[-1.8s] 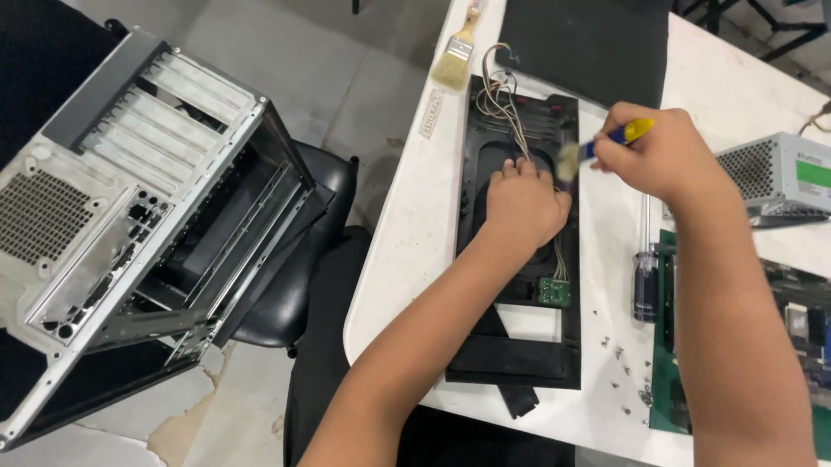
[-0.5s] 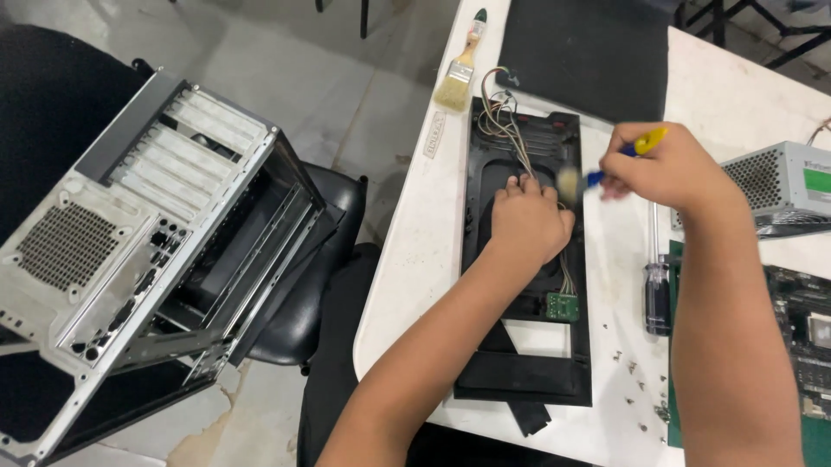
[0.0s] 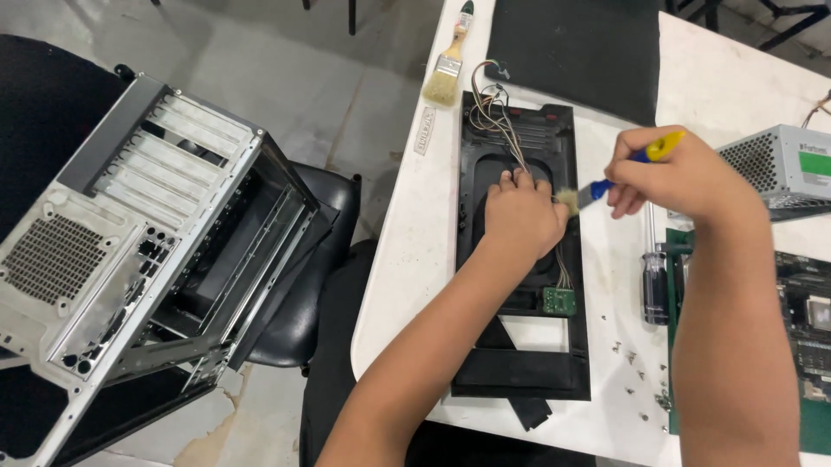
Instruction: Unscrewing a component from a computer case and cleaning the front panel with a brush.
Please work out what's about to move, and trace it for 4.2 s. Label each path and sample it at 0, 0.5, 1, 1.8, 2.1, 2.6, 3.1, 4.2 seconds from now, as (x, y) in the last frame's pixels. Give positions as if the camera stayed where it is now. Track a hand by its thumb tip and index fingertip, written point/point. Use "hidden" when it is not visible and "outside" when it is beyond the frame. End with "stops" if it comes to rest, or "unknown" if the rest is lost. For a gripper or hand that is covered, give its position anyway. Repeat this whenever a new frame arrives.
blue and yellow handled brush: (615, 176) (619, 154) (675, 166) (603, 157) (565, 151) (548, 144) (545, 159) (594, 154)
left hand: (558, 205)/(538, 182) (555, 205)/(539, 186) (571, 192)/(560, 148) (466, 184)/(455, 177) (475, 178)/(466, 164) (487, 177)/(473, 153) stops
right hand: (615, 175)/(615, 191) (615, 155)/(608, 163) (669, 164)/(682, 163) (602, 162)/(595, 149) (564, 169)/(564, 156) (544, 148)/(538, 148) (550, 155)/(544, 167) (592, 153)/(600, 158)

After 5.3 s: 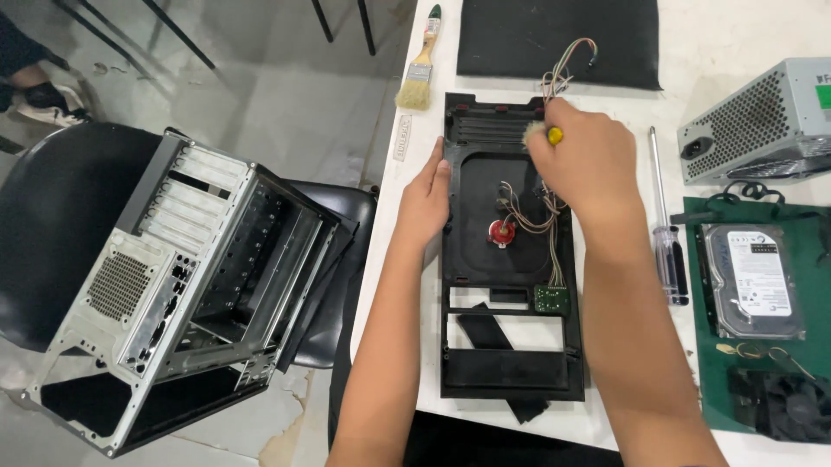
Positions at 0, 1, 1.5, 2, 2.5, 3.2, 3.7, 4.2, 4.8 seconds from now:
blue and yellow handled brush: (545, 134) (517, 175) (526, 187) (510, 154) (511, 165) (513, 160) (523, 169) (562, 173) (509, 212)
right hand: (542, 137)/(550, 142) (505, 171)/(503, 183) (512, 182)/(508, 195) (510, 154)/(507, 164) (510, 158)/(511, 170) (521, 156)/(515, 159) (519, 167)/(514, 166) (564, 163)/(567, 174) (503, 202)/(497, 213)

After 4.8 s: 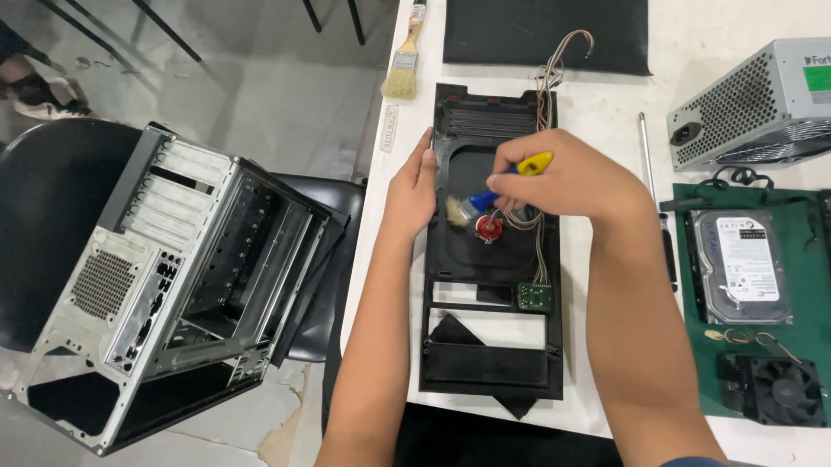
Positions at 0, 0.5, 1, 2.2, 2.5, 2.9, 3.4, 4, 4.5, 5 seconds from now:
blue and yellow handled brush: (496, 192) (512, 205) (627, 188) (610, 212) stops
black computer front panel with wires: (493, 239) (497, 244) (493, 242) (403, 322) (471, 310) (516, 296) (614, 280) (573, 313) (535, 335) (515, 325)
small black drive bay cover: (493, 294) (493, 294) (493, 294) (513, 297) (567, 327) (532, 311) (497, 295) (485, 351) (505, 433) (494, 430)
left hand: (429, 151)/(430, 131) (431, 150)/(433, 133) (432, 148)/(439, 148) (311, 267)/(331, 264) (362, 237)/(385, 241) (400, 211)/(418, 189) (491, 309)/(490, 268) (498, 355)/(488, 335) (475, 428)/(489, 405) (494, 463)/(494, 418)
right hand: (495, 188)/(490, 200) (519, 202)/(511, 202) (620, 219)/(615, 198) (534, 313)/(535, 287) (638, 381)/(546, 338) outside/(575, 400) outside/(661, 394) outside/(610, 419) outside/(575, 436) outside/(564, 425)

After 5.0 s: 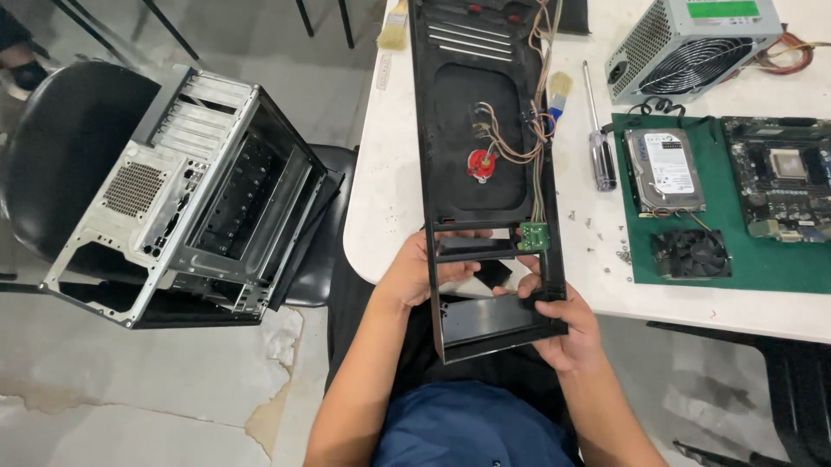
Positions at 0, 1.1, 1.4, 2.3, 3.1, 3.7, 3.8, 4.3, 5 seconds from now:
left hand: (473, 266)/(473, 236) (464, 253)/(448, 228) (465, 257)/(450, 235) (459, 249)/(446, 233) (461, 249)/(448, 240) (456, 252)/(443, 246) (459, 249)/(446, 242) (456, 253)/(442, 245) (459, 248)/(450, 248)

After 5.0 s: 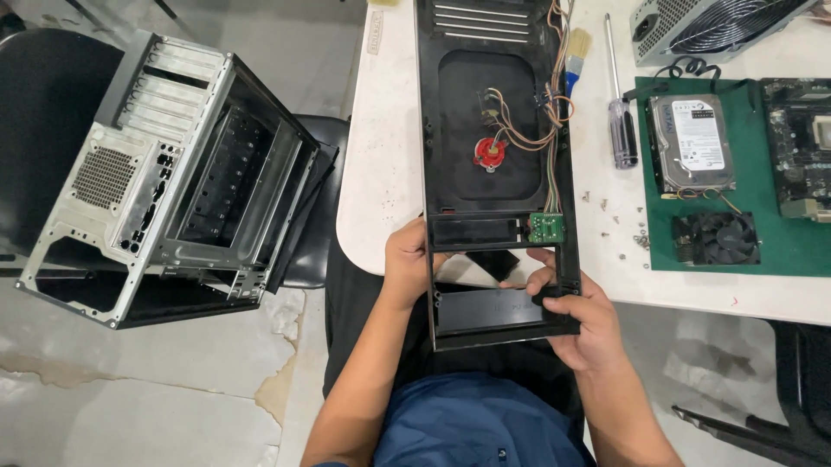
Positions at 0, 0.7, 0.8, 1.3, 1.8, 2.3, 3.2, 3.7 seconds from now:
black computer front panel with wires: (493, 166) (496, 168) (494, 168) (490, 163) (490, 162) (477, 139) (488, 92) (480, 25)
small black drive bay cover: (475, 231) (479, 232) (476, 230) (473, 227) (474, 224) (465, 199) (461, 151) (453, 89)
left hand: (461, 241)/(451, 240) (416, 243)/(455, 224) (411, 223)/(450, 228) (421, 203)/(453, 215) (422, 204)/(455, 214) (418, 178)/(443, 198) (410, 113)/(444, 133) (403, 45)/(435, 72)
right hand: (544, 308)/(533, 248) (550, 301)/(546, 251) (547, 301)/(542, 251) (534, 293)/(533, 246) (532, 292)/(531, 245) (518, 263)/(518, 222) (532, 139)/(513, 138) (520, 79)/(509, 72)

